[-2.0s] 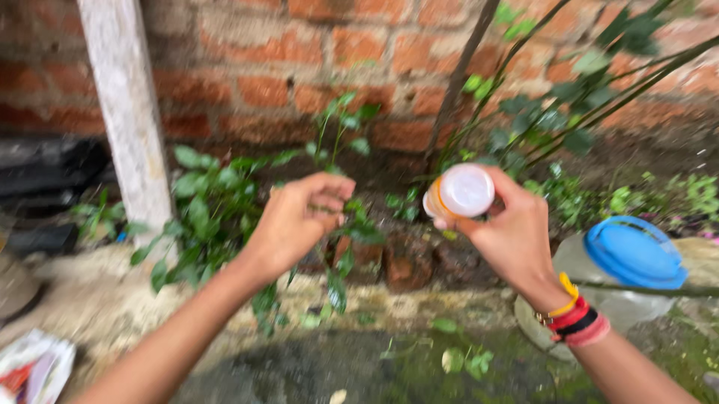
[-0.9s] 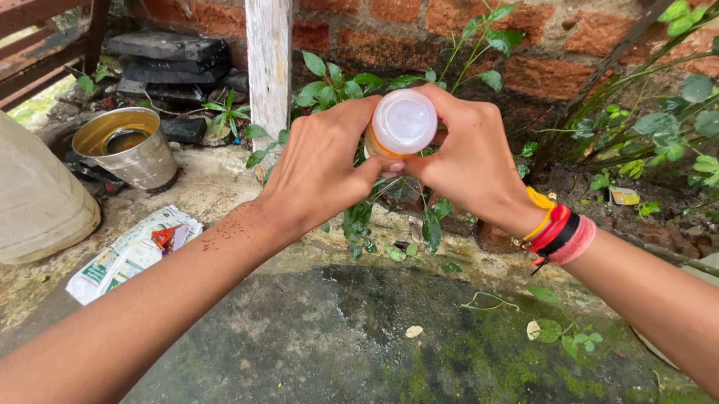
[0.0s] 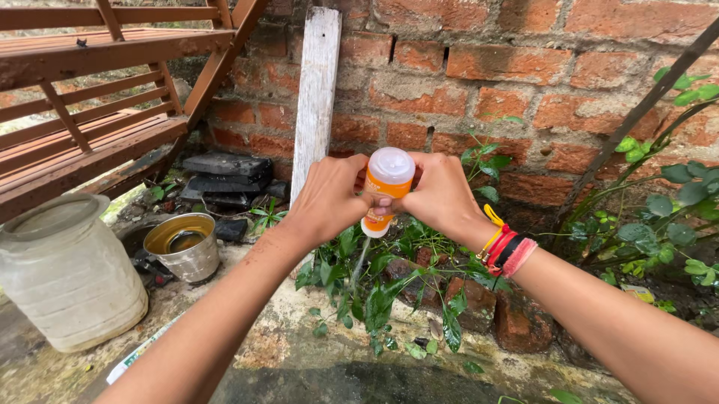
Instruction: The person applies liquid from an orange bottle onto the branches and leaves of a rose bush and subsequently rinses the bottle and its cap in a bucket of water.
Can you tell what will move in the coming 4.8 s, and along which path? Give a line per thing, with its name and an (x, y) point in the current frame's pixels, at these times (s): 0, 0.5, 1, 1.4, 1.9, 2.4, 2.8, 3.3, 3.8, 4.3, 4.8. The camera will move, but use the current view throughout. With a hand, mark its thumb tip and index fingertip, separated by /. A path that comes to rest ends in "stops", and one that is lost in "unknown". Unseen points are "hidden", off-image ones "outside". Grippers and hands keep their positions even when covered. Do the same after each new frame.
orange plastic bottle: (385, 191) (376, 195) (378, 179) (387, 172) (392, 159) (390, 154) (406, 162) (450, 177) (447, 192) (449, 226) (450, 239)
white bottle cap: (374, 230) (367, 235) (364, 214) (380, 209) (385, 193) (384, 190) (402, 193) (444, 213) (425, 228) hidden hidden
left hand: (388, 200)/(364, 183) (378, 206)/(364, 185) (379, 196)/(361, 171) (393, 185)/(368, 164) (375, 169)/(378, 146) (376, 164)/(376, 143) (390, 166)/(385, 150) (451, 190)/(436, 163) (442, 202)/(427, 179) (416, 230)/(436, 202) (430, 254)/(438, 227)
right hand: (382, 203)/(384, 175) (370, 210)/(375, 179) (370, 196)/(377, 161) (378, 187)/(386, 156) (388, 168)/(398, 151) (386, 159)/(395, 140) (402, 173)/(413, 152) (439, 185)/(460, 160) (443, 208)/(453, 176) (439, 233)/(449, 211) (439, 247)/(451, 230)

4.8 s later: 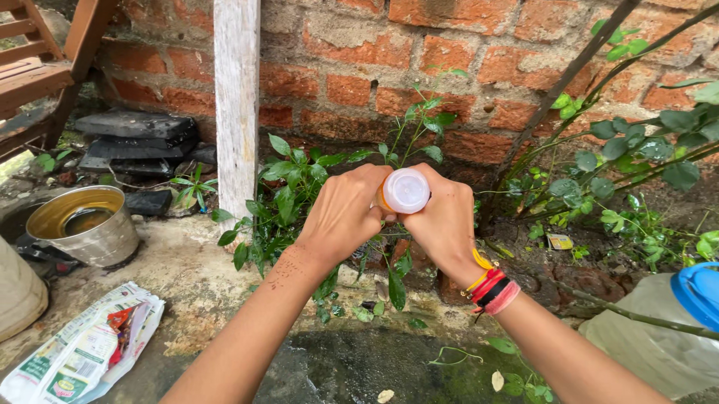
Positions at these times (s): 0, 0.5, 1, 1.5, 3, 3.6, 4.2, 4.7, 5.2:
orange plastic bottle: (402, 192) (430, 210) (441, 328) outside outside outside outside outside outside
white bottle cap: hidden hidden (421, 258) outside hidden hidden hidden hidden hidden
left hand: (383, 209)/(390, 180) (408, 223)/(420, 182) (444, 285)/(433, 274) outside outside outside outside outside outside
right hand: (392, 202)/(403, 183) (417, 218)/(431, 185) (466, 357)/(462, 301) outside outside outside outside outside outside

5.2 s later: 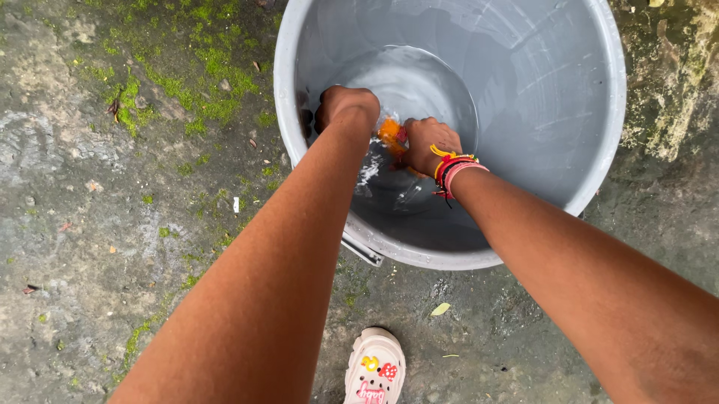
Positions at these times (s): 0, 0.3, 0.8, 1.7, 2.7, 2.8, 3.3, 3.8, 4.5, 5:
orange plastic bottle: (392, 135) (383, 125) (383, 35) hidden hidden hidden hidden hidden hidden hidden
left hand: (363, 83)/(341, 98) (358, 62)/(335, 74) unknown
right hand: (392, 169)/(409, 139) (374, 152)/(395, 125) (334, 97)/outside unknown

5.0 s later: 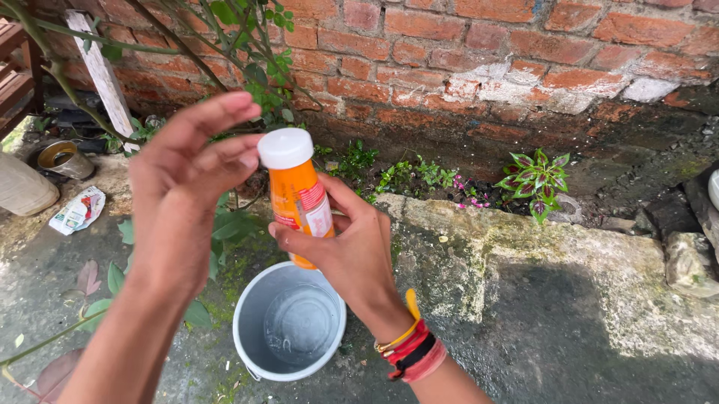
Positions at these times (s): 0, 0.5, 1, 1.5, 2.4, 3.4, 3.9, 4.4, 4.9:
orange plastic bottle: (301, 208) (288, 249) (402, 202) outside hidden hidden hidden hidden hidden
white bottle cap: (284, 147) (271, 177) (375, 115) outside hidden hidden hidden hidden hidden
left hand: (270, 153)/(251, 95) (305, 180)/(313, 128) (254, 208)/(225, 168) (248, 174)/(208, 142) unknown
right hand: (268, 234)/(290, 182) (271, 280)/(275, 223) (391, 209)/(392, 177) (488, 40)/outside unknown

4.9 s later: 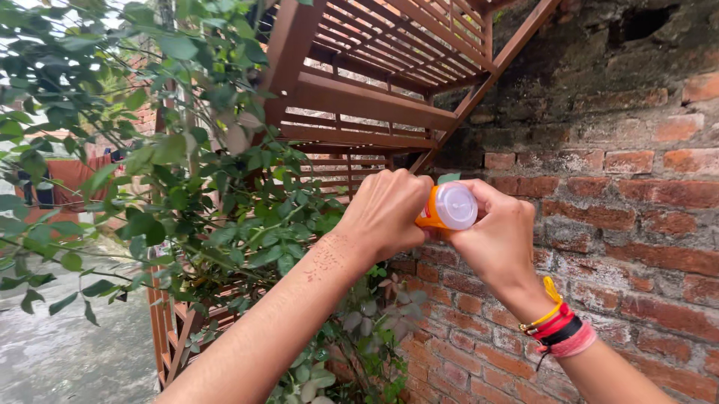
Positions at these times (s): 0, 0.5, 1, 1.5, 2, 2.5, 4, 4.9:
orange plastic bottle: (446, 208) (445, 215) (450, 233) (473, 233) (470, 243) (462, 261) (464, 198) (305, 256)
white bottle cap: hidden hidden hidden (442, 235) (437, 249) (440, 267) (424, 205) (271, 308)
left hand: (427, 230)/(415, 203) (429, 233)/(421, 208) (435, 253)/(430, 224) (407, 235)/(405, 202) (362, 263)/(363, 242) (379, 283)/(384, 269) (290, 294)/(294, 279) (295, 318)/(272, 257)
right hand: (429, 220)/(444, 188) (437, 224)/(446, 201) (438, 247)/(453, 221) (465, 238)/(479, 223) (459, 247)/(465, 235) (449, 268)/(460, 253) (449, 201)/(457, 186) (296, 289)/(302, 252)

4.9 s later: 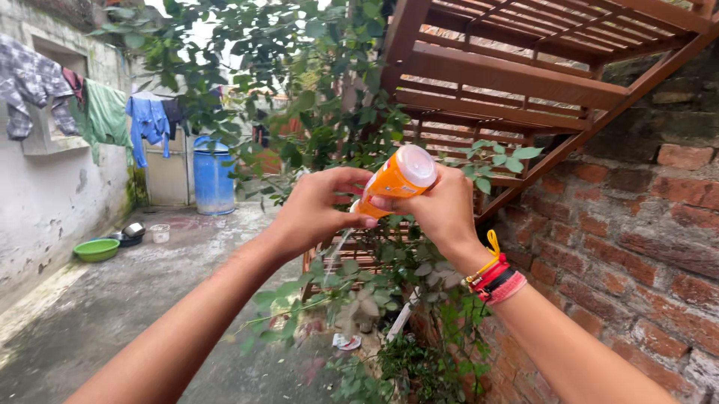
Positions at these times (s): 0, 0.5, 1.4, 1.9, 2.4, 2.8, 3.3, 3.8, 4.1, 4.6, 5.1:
orange plastic bottle: (392, 183) (321, 194) (316, 201) (400, 193) (431, 190) (452, 125) outside outside outside outside (467, 87)
white bottle cap: (358, 212) (288, 238) (287, 244) (378, 230) (409, 224) (370, 152) (290, 2) outside outside outside (435, 140)
left hand: (373, 225)/(371, 180) (314, 215)/(310, 186) (310, 220)/(301, 193) (394, 208)/(388, 185) (422, 216)/(413, 181) (418, 161)/(423, 95) outside outside outside (255, 2)/outside (455, 109)/(463, 40)
right hand: (377, 202)/(391, 179) (304, 211)/(319, 189) (296, 216)/(313, 190) (380, 211)/(399, 181) (407, 206)/(430, 181) (422, 139)/(447, 85) outside outside outside outside (452, 117)/(472, 82)

